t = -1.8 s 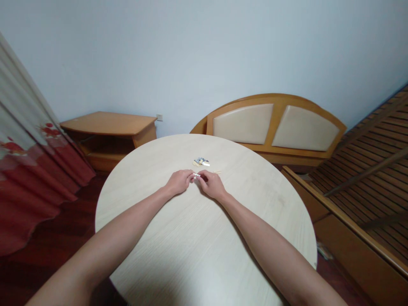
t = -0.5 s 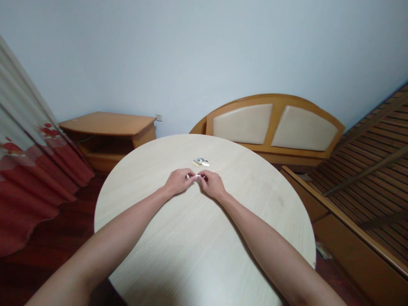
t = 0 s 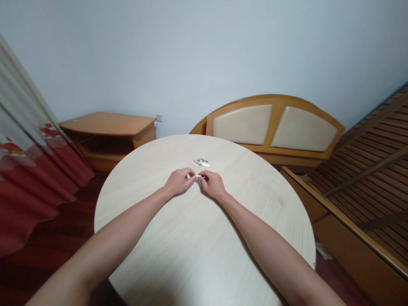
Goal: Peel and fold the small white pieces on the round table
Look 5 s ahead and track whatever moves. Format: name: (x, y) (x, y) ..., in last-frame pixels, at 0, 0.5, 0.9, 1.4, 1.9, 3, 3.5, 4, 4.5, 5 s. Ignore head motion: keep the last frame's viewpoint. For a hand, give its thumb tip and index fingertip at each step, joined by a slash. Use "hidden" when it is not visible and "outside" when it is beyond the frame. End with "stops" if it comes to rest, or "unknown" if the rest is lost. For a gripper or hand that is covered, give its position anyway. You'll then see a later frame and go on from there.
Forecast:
small white paper piece: (198, 176) (198, 177) (197, 178) (197, 179) (198, 179) (197, 180) (195, 179) (189, 172) stops
left hand: (195, 178)/(195, 177) (195, 178)/(194, 178) (195, 179)/(194, 179) (194, 180)/(194, 180) (194, 180)/(194, 181) (194, 181)/(194, 181) (193, 178)/(194, 178) (185, 173)/(184, 173) stops
right hand: (200, 178)/(197, 177) (200, 178)/(199, 178) (200, 180)/(200, 180) (200, 181)/(200, 181) (199, 181)/(199, 181) (198, 181)/(199, 182) (198, 180)/(199, 181) (198, 180)/(197, 181) (201, 179)/(196, 167) (198, 177)/(195, 168)

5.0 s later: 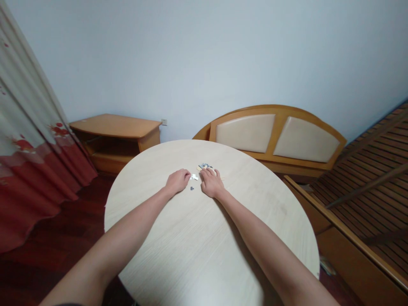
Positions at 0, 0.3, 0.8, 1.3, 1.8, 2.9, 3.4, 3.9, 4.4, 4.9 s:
pale yellow paper strip: (201, 169) (202, 175) (205, 185) (203, 185) (201, 182) stops
left hand: (190, 175)/(190, 177) (189, 176)/(190, 177) (189, 174)/(190, 177) (190, 177)/(191, 176) (204, 184)/(203, 185) (204, 185)/(202, 187) (201, 180)/(199, 185) (202, 181)/(200, 183) (202, 183)/(202, 179) (199, 181)/(199, 179)
right hand: (204, 182)/(200, 173) (206, 182)/(204, 181) (210, 186)/(208, 187) (209, 186)/(207, 186) (205, 185)/(202, 184) (204, 185)/(202, 186) (206, 183)/(204, 184) stops

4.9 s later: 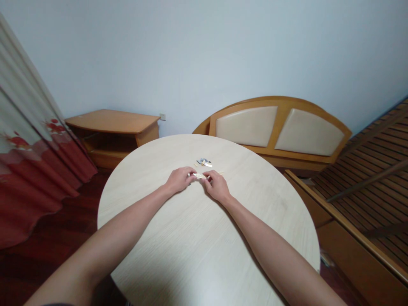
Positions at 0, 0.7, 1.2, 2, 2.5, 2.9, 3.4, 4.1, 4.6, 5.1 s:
pale yellow paper strip: (200, 176) (199, 176) (199, 176) (200, 174) (199, 176) (200, 176) (199, 177) (199, 177) (208, 173) (219, 174)
right hand: (203, 180)/(202, 176) (204, 179)/(202, 176) (205, 178)/(202, 176) (205, 178)/(202, 175) (203, 179)/(201, 175) (205, 177)/(202, 177) (202, 180)/(200, 177) (202, 180)/(200, 178) (210, 176)/(210, 174) (221, 176)/(223, 175)

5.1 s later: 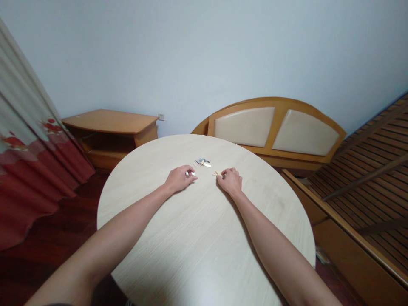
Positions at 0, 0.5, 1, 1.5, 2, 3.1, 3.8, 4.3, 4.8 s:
thin yellow paper strip: (198, 164) (196, 165) (197, 170) (198, 176) stops
left hand: (196, 178)/(194, 173) (189, 170)/(190, 171) (189, 171)/(191, 173) (197, 178)/(197, 177) stops
right hand: (219, 176)/(221, 175) (200, 171)/(196, 166) (202, 179)/(201, 181) stops

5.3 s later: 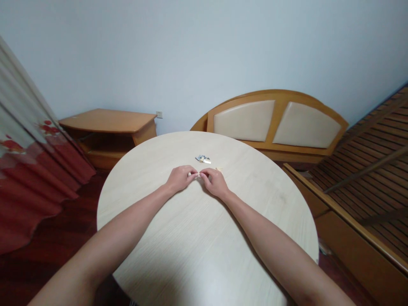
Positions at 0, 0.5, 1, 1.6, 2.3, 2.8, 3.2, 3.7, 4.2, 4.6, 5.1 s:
thin yellow paper strip: (198, 173) (200, 174) (200, 174) (200, 174) (200, 174) (209, 171) (219, 169) stops
white wrapped strip: (207, 162) (207, 162) (207, 162) (207, 162) (207, 162) (207, 162) (207, 162) (207, 162) (206, 161) (203, 176) (199, 175)
right hand: (201, 174)/(198, 176) (201, 174)/(199, 177) (200, 175)/(198, 177) (200, 176)/(199, 175) (200, 176)/(199, 177) (211, 170)/(210, 170) (226, 170)/(225, 171) (220, 164)/(218, 164) (208, 165)/(208, 165) (207, 178)/(202, 177) (199, 177)/(199, 179)

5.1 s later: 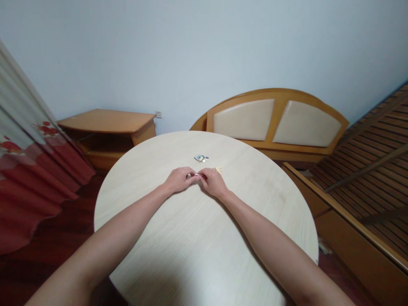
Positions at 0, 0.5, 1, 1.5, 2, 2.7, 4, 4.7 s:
left hand: (200, 178)/(197, 178) (199, 177)/(196, 179) (197, 175)/(196, 178) (196, 175)/(196, 178) (193, 175)/(195, 178) stops

